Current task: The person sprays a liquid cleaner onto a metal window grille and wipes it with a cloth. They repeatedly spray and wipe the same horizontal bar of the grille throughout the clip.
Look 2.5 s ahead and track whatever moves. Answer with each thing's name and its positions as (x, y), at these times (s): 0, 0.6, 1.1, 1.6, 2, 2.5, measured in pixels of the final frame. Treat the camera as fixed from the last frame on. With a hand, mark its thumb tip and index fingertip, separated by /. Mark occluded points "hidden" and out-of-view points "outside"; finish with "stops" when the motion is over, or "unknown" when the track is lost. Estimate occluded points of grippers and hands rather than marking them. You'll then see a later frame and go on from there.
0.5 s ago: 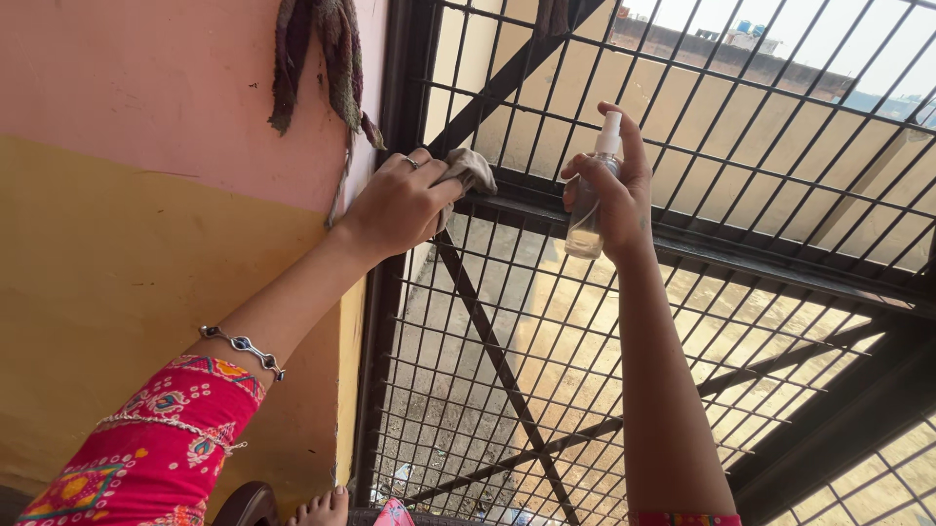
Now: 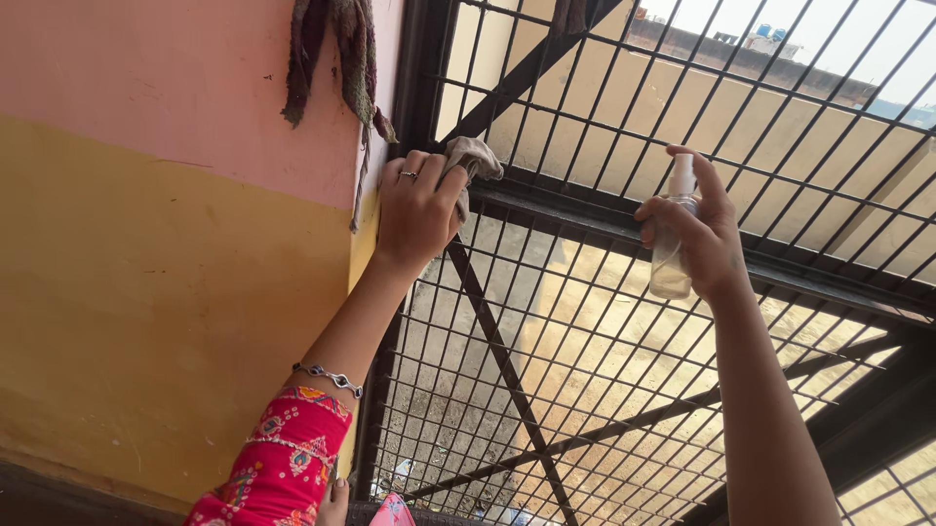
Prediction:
grey cleaning cloth: (469, 164) (398, 195) (473, 216) (502, 226) (440, 212) (519, 233)
clear spray bottle with white nozzle: (676, 232) (687, 237) (688, 234) (690, 233) (699, 235) (738, 247)
left hand: (451, 187)/(459, 179) (421, 220)/(419, 187) (516, 214)/(472, 191) (529, 236)/(519, 216) (471, 211)/(453, 195) (549, 245)/(539, 224)
right hand: (657, 203)/(669, 146) (669, 204)/(684, 151) (666, 202)/(682, 148) (671, 200)/(690, 144) (674, 204)/(685, 149) (719, 212)/(734, 159)

